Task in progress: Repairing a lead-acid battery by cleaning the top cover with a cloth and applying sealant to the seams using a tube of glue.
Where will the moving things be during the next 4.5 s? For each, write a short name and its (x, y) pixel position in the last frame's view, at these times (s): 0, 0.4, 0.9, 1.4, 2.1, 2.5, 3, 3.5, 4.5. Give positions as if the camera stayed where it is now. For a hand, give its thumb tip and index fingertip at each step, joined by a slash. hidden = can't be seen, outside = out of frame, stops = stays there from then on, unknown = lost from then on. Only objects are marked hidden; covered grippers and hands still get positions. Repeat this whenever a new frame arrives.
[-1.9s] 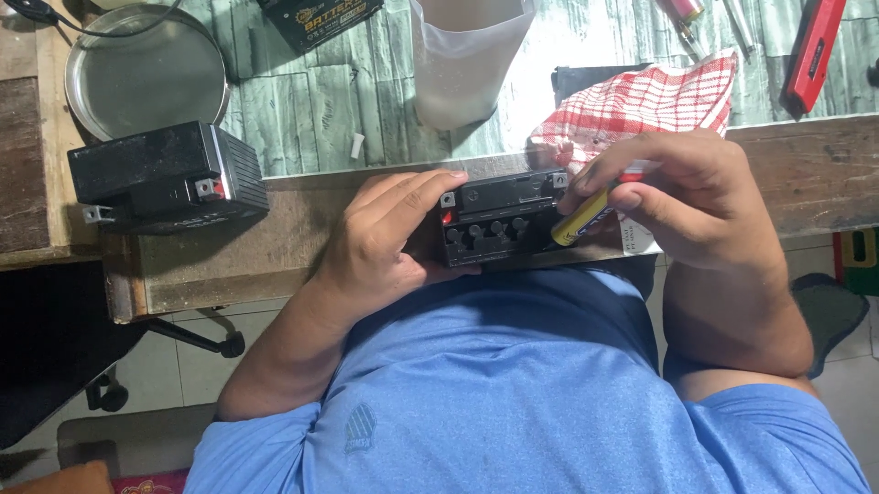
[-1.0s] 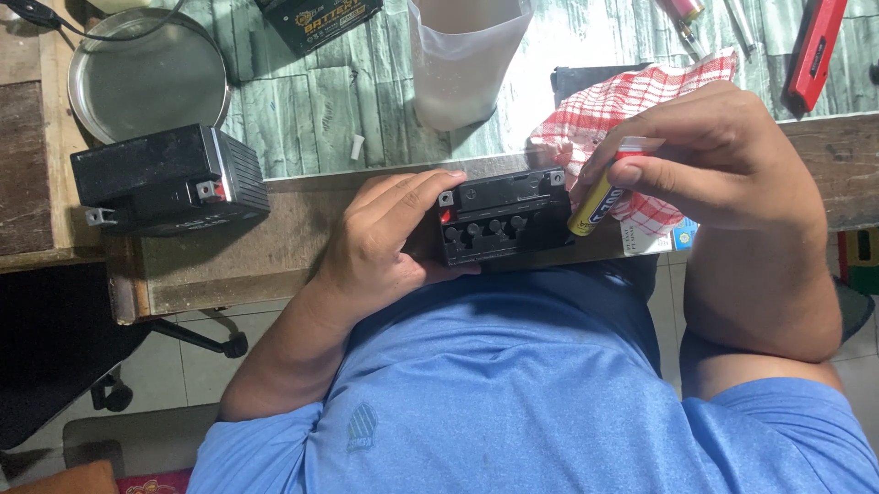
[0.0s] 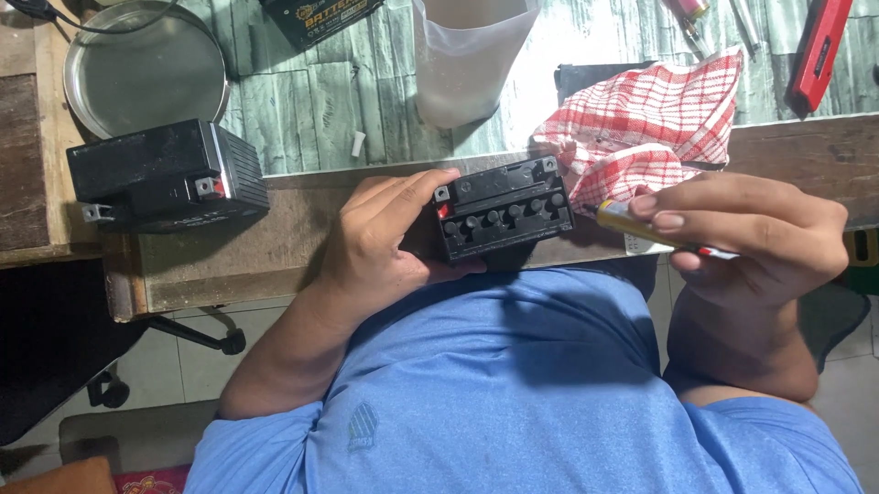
yellow glue tube: (659, 231) (602, 270) (584, 268) (585, 269) (589, 275) (592, 281) (605, 272) (509, 305) (502, 305)
right hand: (675, 255)/(663, 217) (588, 304)/(595, 279) (571, 293)/(571, 281) (570, 302)/(573, 280) (573, 308)/(576, 285) (576, 313)/(580, 292) (595, 301)/(599, 264) (516, 345)/(513, 319) (510, 338)/(503, 312)

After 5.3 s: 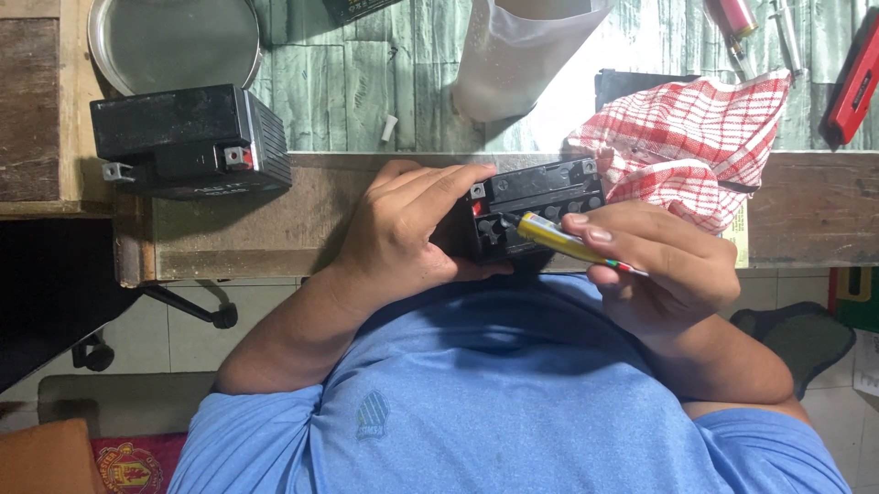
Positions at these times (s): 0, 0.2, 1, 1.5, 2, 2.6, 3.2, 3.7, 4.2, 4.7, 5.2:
yellow glue tube: (574, 246) (572, 236) (560, 233) (577, 223) (599, 213) (622, 205) (639, 201) (659, 198) (667, 197) (785, 164) (838, 123)
left hand: (520, 266)/(490, 173) (521, 267)/(489, 172) (519, 267)/(489, 174) (520, 268)/(488, 173) (519, 272)/(486, 174) (520, 269)/(487, 172) (521, 271)/(487, 170) (520, 272)/(486, 172) (520, 272)/(486, 172) (506, 294)/(484, 169) (378, 172)/(379, 160)
right hand: (600, 269)/(588, 236) (598, 258)/(584, 228) (584, 252)/(571, 222) (603, 236)/(590, 208) (629, 217)/(614, 197) (655, 207)/(641, 180) (671, 199)/(657, 176) (694, 197)/(677, 174) (703, 195)/(690, 172) (841, 167)/(824, 144) (853, 144)/(861, 141)

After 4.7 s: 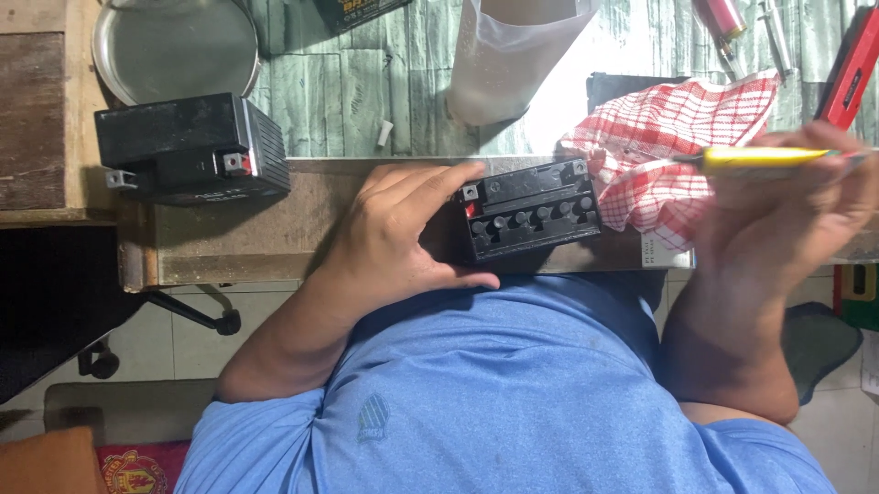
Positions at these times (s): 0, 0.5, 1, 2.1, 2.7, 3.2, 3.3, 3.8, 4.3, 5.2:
yellow glue tube: (776, 161) (830, 120) (766, 151) (706, 221) (704, 224) (701, 225) (702, 225) (701, 226) (699, 224) (658, 265)
small white tube cap: (385, 133) (384, 133) (398, 146) (560, 267) (562, 268) (561, 267) (560, 266) (561, 266) (560, 266) (557, 257)
left hand: (502, 292)/(479, 169) (376, 174)/(376, 162) (402, 148)/(394, 149) (528, 287)/(552, 243) (538, 285)/(556, 245) (536, 283)/(552, 246) (541, 279)/(554, 245) (539, 281)/(556, 245) (540, 280)/(552, 243) (535, 275)/(548, 247)
right hand: (830, 162)/(814, 140) (844, 141)/(853, 138) (777, 164)/(779, 130) (719, 238)/(709, 203) (715, 240)/(705, 205) (713, 240)/(704, 205) (713, 240)/(706, 205) (714, 240)/(706, 208) (711, 239)/(703, 207) (642, 295)/(681, 254)

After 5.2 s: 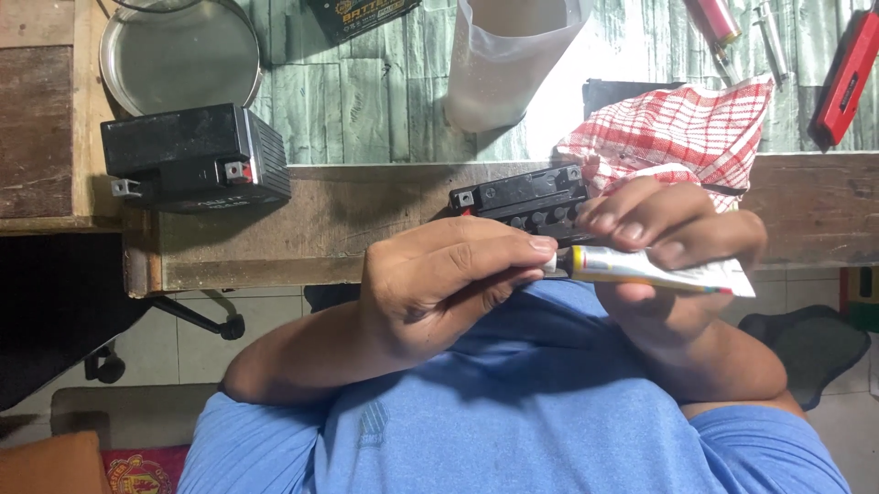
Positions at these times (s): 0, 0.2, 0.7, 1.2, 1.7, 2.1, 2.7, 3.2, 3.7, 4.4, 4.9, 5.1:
yellow glue tube: (651, 269) (634, 256) (592, 252) (589, 250) (581, 257) (571, 257) (571, 258) (570, 263) (518, 202) (397, 128) (397, 115) (400, 111)
small white tube cap: (549, 262) (544, 259) (530, 251) (528, 250) (523, 253) (510, 250) (512, 260) (508, 266) (452, 226) (371, 167) (366, 152) (366, 149)
red and white checked cloth: (666, 139) (666, 139) (666, 139) (666, 139) (666, 139) (666, 139) (666, 139) (666, 139) (666, 139) (704, 141) (772, 76) (842, 91)
left hand: (529, 280)/(541, 252) (517, 274)/(539, 260) (504, 266)/(523, 239) (498, 262)/(517, 262) (501, 274)/(521, 255) (499, 259)/(507, 244) (499, 281)/(508, 257) (512, 286)/(501, 263) (456, 249)/(459, 230) (374, 166)/(369, 176) (367, 158)/(364, 154) (371, 154)/(359, 156)
right hand: (635, 299)/(673, 258) (605, 284)/(646, 247) (569, 278)/(608, 251) (562, 271)/(605, 248) (556, 285)/(595, 255) (551, 285)/(586, 253) (556, 285)/(588, 251) (559, 285)/(585, 251) (672, 228)/(646, 190) (702, 191)/(730, 144) (765, 124)/(787, 61) (661, 143)/(652, 76)

